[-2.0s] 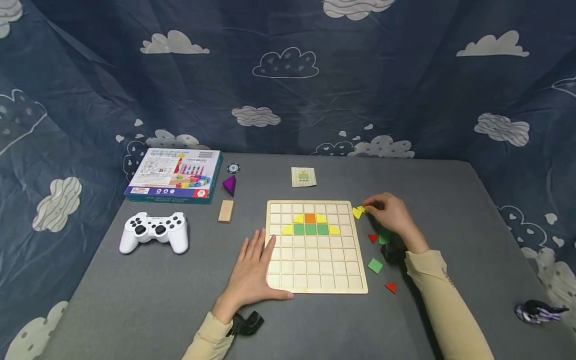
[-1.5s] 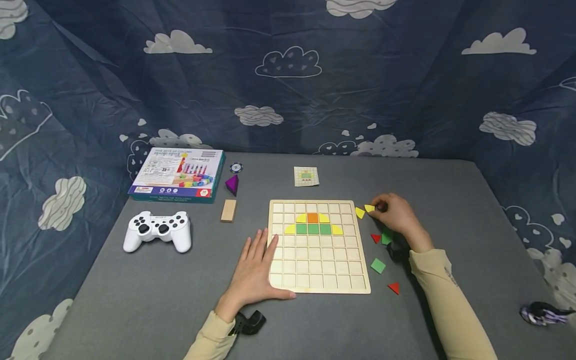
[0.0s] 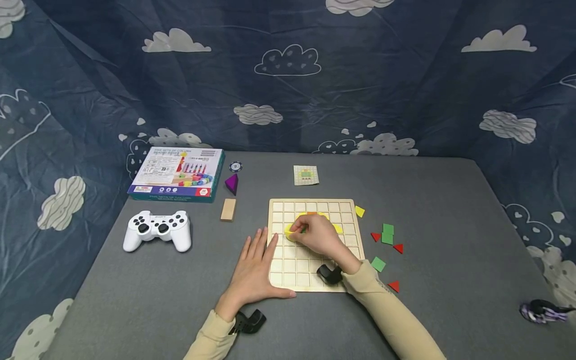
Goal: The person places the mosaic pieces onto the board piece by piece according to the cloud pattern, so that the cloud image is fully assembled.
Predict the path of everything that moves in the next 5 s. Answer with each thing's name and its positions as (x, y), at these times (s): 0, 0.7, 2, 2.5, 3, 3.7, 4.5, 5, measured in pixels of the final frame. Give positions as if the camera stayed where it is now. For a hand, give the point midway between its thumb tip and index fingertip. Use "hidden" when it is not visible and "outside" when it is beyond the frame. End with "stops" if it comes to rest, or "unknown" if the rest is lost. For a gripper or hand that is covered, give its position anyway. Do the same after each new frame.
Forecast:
green square tile: (388, 228) (388, 228) hidden (385, 225) (379, 218) (307, 236) (301, 239) (302, 239)
right hand: (300, 234) (299, 239) (392, 227) (394, 228) (385, 220) (318, 234) (312, 237) (347, 238)

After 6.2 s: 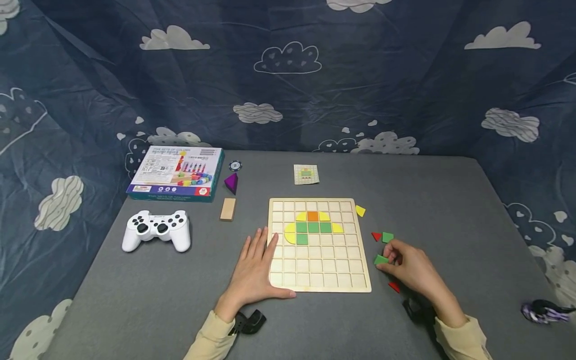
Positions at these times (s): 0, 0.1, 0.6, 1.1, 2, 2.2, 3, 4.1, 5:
green square tile: (382, 261) (382, 259) (341, 239) (313, 239) stops
green square tile: (388, 237) (388, 237) (388, 237) (388, 237) (388, 237) (388, 237) (388, 237) (384, 238) (328, 240)
right hand: (388, 260) (388, 258) (352, 238) (325, 239) (325, 239) (337, 237) (392, 234) (389, 237) (338, 237)

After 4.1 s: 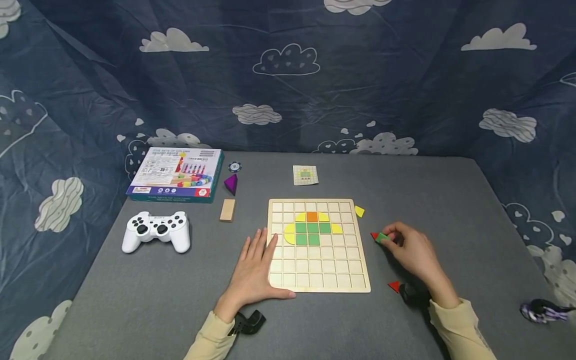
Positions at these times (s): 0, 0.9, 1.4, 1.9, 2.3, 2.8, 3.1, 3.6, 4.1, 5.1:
yellow quarter-circle tile: (359, 211) (359, 211) (359, 211) (359, 211) (359, 211) (359, 211) (359, 210) (366, 213) (356, 219) (337, 236)
green square tile: (383, 238) (327, 241) stops
right hand: (387, 237) (337, 238) (336, 236) (336, 237) (348, 229) (367, 213) (368, 212) (372, 213) (363, 221) (343, 236)

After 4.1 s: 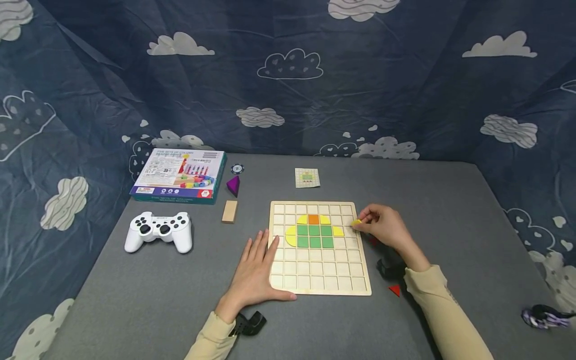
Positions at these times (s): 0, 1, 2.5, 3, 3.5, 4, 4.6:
yellow quarter-circle tile: (357, 222) (338, 238) stops
red triangle tile: (374, 240) (374, 240) (374, 240) (377, 239) (377, 239) (371, 239) (316, 246)
right hand: (364, 224) (344, 238) (371, 228) (384, 238) (382, 239) (377, 240) (324, 247)

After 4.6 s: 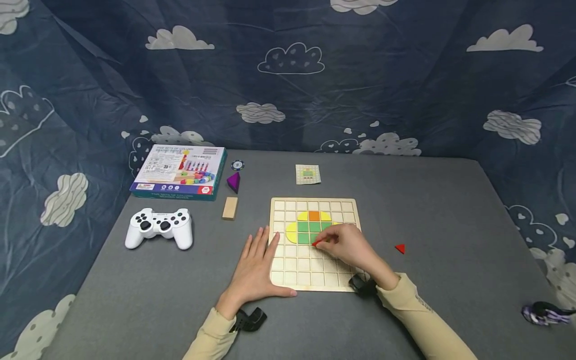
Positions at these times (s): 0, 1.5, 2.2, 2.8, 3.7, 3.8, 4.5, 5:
red triangle tile: (317, 243) (305, 253) stops
red triangle tile: (400, 248) (400, 248) (402, 249) (404, 252) (326, 246) (321, 247) (316, 253) (316, 253)
right hand: (325, 244) (346, 244) (407, 250) (408, 253) (335, 248) (329, 248) (324, 250) (337, 251)

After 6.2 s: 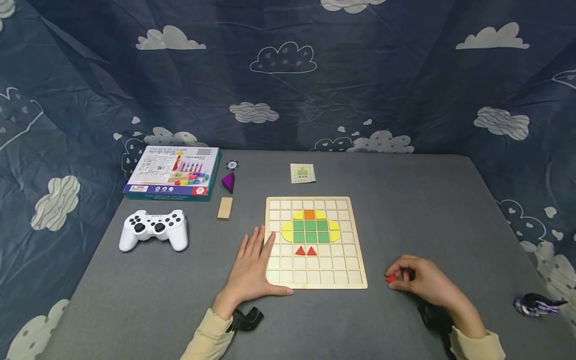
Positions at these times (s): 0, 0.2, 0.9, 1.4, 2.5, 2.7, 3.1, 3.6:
red triangle tile: (392, 279) (390, 276) (393, 276) (395, 279) (378, 261) (348, 248) (326, 248) (324, 252)
right hand: (395, 280) (394, 278) (397, 277) (399, 280) (382, 263) (354, 253) (333, 250) (331, 248)

